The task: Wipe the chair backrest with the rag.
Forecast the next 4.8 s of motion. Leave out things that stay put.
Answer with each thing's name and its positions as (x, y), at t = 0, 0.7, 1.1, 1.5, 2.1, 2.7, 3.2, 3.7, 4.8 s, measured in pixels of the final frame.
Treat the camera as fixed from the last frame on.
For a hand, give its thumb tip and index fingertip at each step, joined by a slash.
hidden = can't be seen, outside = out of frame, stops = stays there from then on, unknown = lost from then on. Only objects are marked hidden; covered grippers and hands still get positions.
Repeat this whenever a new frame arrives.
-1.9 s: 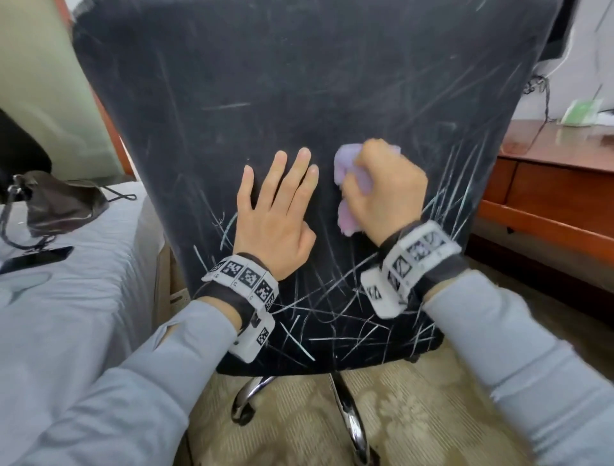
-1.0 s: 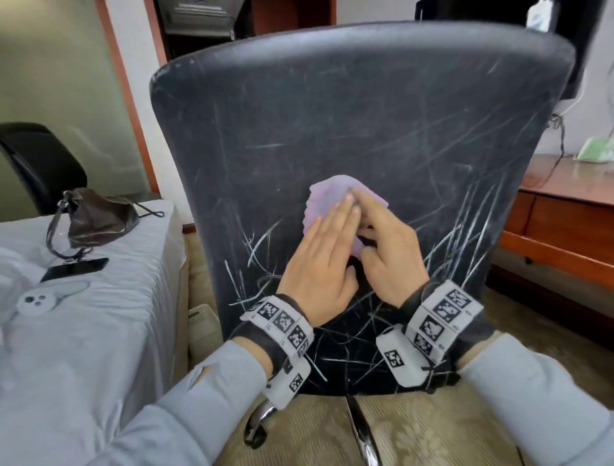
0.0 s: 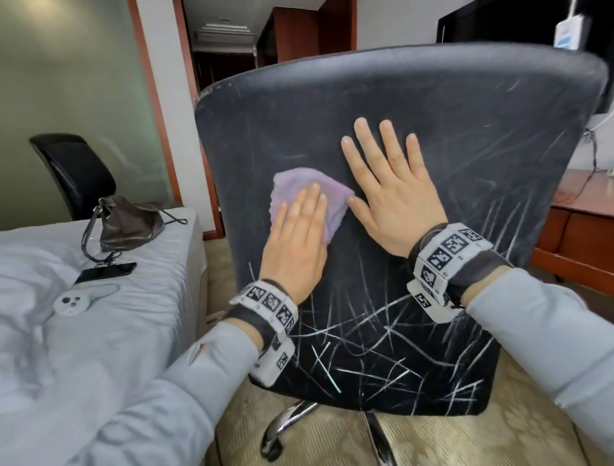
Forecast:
light purple rag: (309, 202) (350, 215) (400, 242) (414, 261) (432, 209) (428, 284) (420, 309) (399, 338) (426, 339)
black swivel chair with chalk marks: (384, 219) (384, 219) (383, 213) (388, 213) (381, 218) (364, 216) (353, 220) (347, 236) (367, 249)
left hand: (315, 237)/(315, 195) (348, 245)/(361, 204) (380, 267)/(408, 230) (386, 288)/(422, 251) (419, 257)/(442, 209) (409, 310)/(437, 278) (397, 328)/(434, 304) (385, 361)/(411, 330) (429, 352)/(434, 335)
right hand: (353, 195)/(353, 141) (394, 219)/(378, 162) (484, 218)/(463, 155) (517, 221)/(541, 155) (495, 243)/(516, 173) (502, 219)/(518, 175) (478, 241)/(506, 188) (458, 254)/(468, 253) (458, 289)/(473, 304)

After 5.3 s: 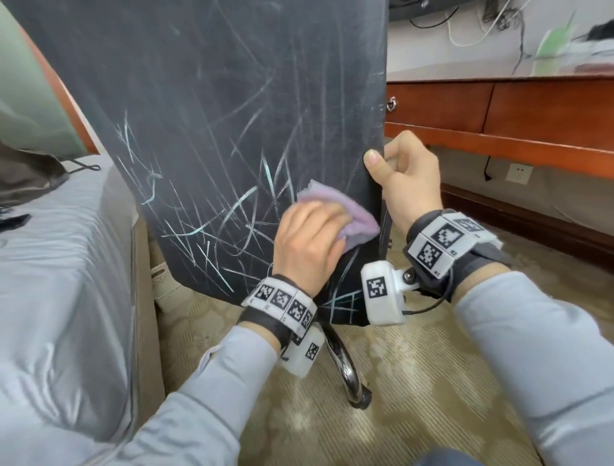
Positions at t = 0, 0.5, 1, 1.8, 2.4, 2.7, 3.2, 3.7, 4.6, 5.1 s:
light purple rag: (338, 213) (335, 260) (333, 300) (338, 299) (319, 320) (344, 291) (350, 297) (322, 321) (316, 246) (334, 229)
black swivel chair with chalk marks: (248, 98) (246, 111) (261, 144) (274, 179) (275, 187) (272, 178) (279, 178) (276, 175) (275, 173) (278, 170)
left hand: (341, 221)/(343, 213) (343, 269)/(342, 256) (338, 311)/(339, 303) (337, 314)/(345, 307) (321, 330)/(322, 331) (353, 303)/(349, 303) (351, 303)/(342, 299) (323, 317)/(317, 316) (317, 256)/(310, 253) (336, 233)/(329, 231)
right hand: (367, 152)/(383, 164) (361, 193)/(369, 202) (369, 236)/(366, 244) (363, 282)/(371, 296) (366, 281)/(370, 297) (367, 280)/(375, 297) (366, 288)/(376, 298) (366, 281)/(375, 296) stops

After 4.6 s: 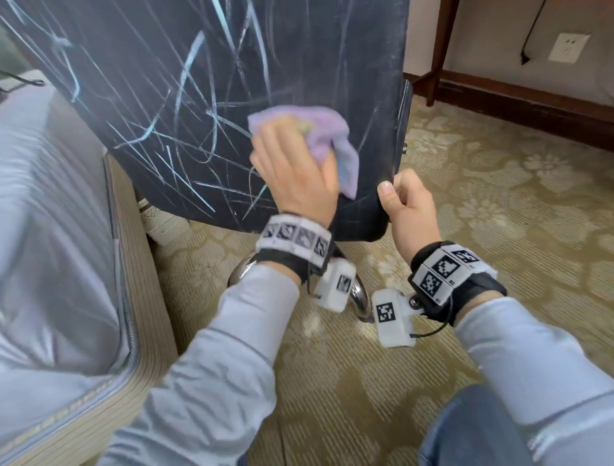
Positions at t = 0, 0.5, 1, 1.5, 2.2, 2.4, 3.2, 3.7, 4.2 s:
light purple rag: (312, 136) (337, 101) (356, 153) (342, 132) (280, 117) (290, 234) (314, 248) (325, 239) (284, 236)
black swivel chair with chalk marks: (240, 19) (244, 14) (240, 8) (236, 6) (239, 16) (252, 9) (262, 67) (251, 77) (248, 82)
left hand: (314, 151)/(304, 146) (339, 108)/(329, 106) (357, 154)/(341, 158) (348, 126)/(328, 134) (273, 118)/(258, 113) (286, 239)/(283, 232) (304, 236)/(293, 245) (311, 230)/(332, 239) (274, 225)/(288, 243)
right hand: (382, 184)/(393, 199) (384, 183)/(396, 197) (383, 187)/(393, 199) (379, 185)/(389, 199) (391, 181)/(391, 197) (408, 173)/(410, 194) (407, 174)/(411, 194) (405, 174)/(409, 195) (396, 181)/(400, 197)

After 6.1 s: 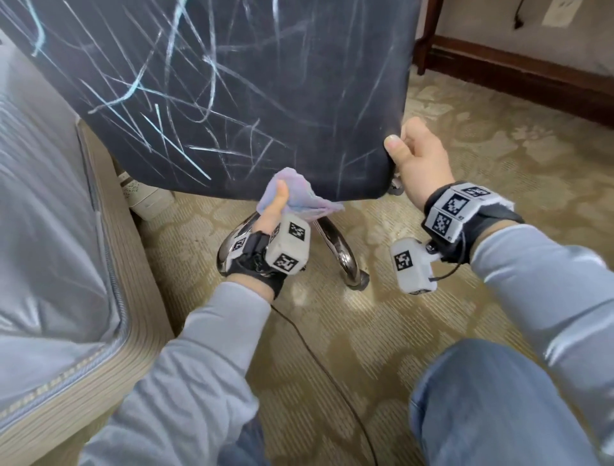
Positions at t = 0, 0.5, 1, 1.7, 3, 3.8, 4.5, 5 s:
light purple rag: (297, 197) (262, 196) (227, 195) (183, 143) (253, 184) (246, 169) (268, 121) (272, 161)
black swivel chair with chalk marks: (238, 5) outside outside outside outside (265, 9) (265, 3) outside
right hand: (388, 137)/(399, 149) (387, 140)/(394, 151) (413, 125)/(410, 139) (396, 146)/(416, 146) (280, 207)/(274, 194) (288, 192)/(275, 192) (290, 196)/(282, 194) (296, 192)/(284, 188)

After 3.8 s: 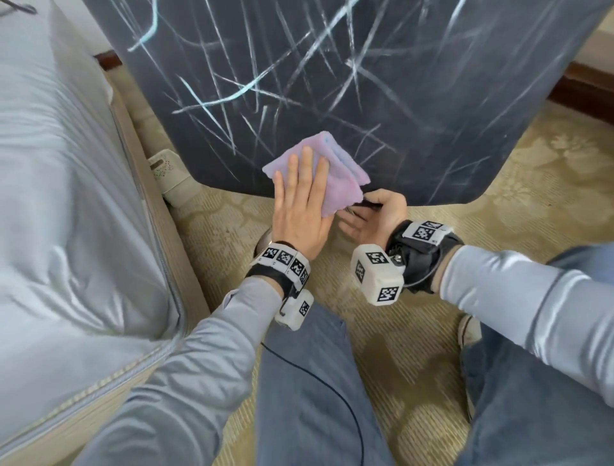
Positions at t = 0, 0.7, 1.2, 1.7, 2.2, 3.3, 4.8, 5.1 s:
light purple rag: (320, 173) (359, 128) (355, 168) (355, 183) (350, 180) (387, 103) outside outside
black swivel chair with chalk marks: (347, 3) outside outside outside outside outside stops
left hand: (327, 197)/(320, 158) (357, 162)/(365, 115) (347, 187)/(371, 149) (343, 201)/(371, 164) (344, 203)/(361, 160) (366, 142)/(389, 77) outside outside
right hand: (361, 199)/(348, 198) (361, 203)/(352, 200) (369, 199)/(354, 193) (371, 188)/(332, 195) (378, 199)/(364, 195) (366, 156)/(358, 115) (441, 48)/outside outside

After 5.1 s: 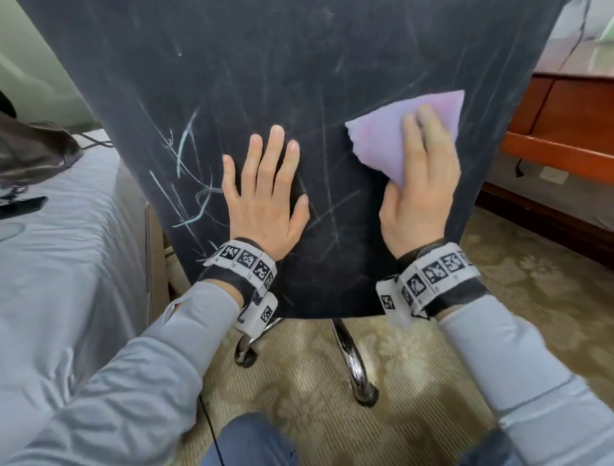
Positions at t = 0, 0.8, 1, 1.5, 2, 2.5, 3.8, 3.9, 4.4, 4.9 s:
light purple rag: (405, 135) (382, 184) (367, 182) (405, 171) (394, 205) (414, 185) (345, 245) (358, 215) (404, 146) (433, 83)
left hand: (300, 195)/(287, 144) (305, 198)/(309, 146) (309, 199)/(308, 146) (317, 200)/(316, 147) (322, 200)/(324, 147) (331, 200)/(337, 148) (314, 204)/(331, 149) stops
right hand: (409, 179)/(415, 128) (393, 225)/(374, 175) (365, 228)/(357, 181) (414, 197)/(411, 169) (403, 213)/(397, 207) (423, 187)/(417, 181) (357, 251)/(357, 248) (376, 218)/(379, 217) (422, 154)/(423, 145) (449, 99)/(447, 96)

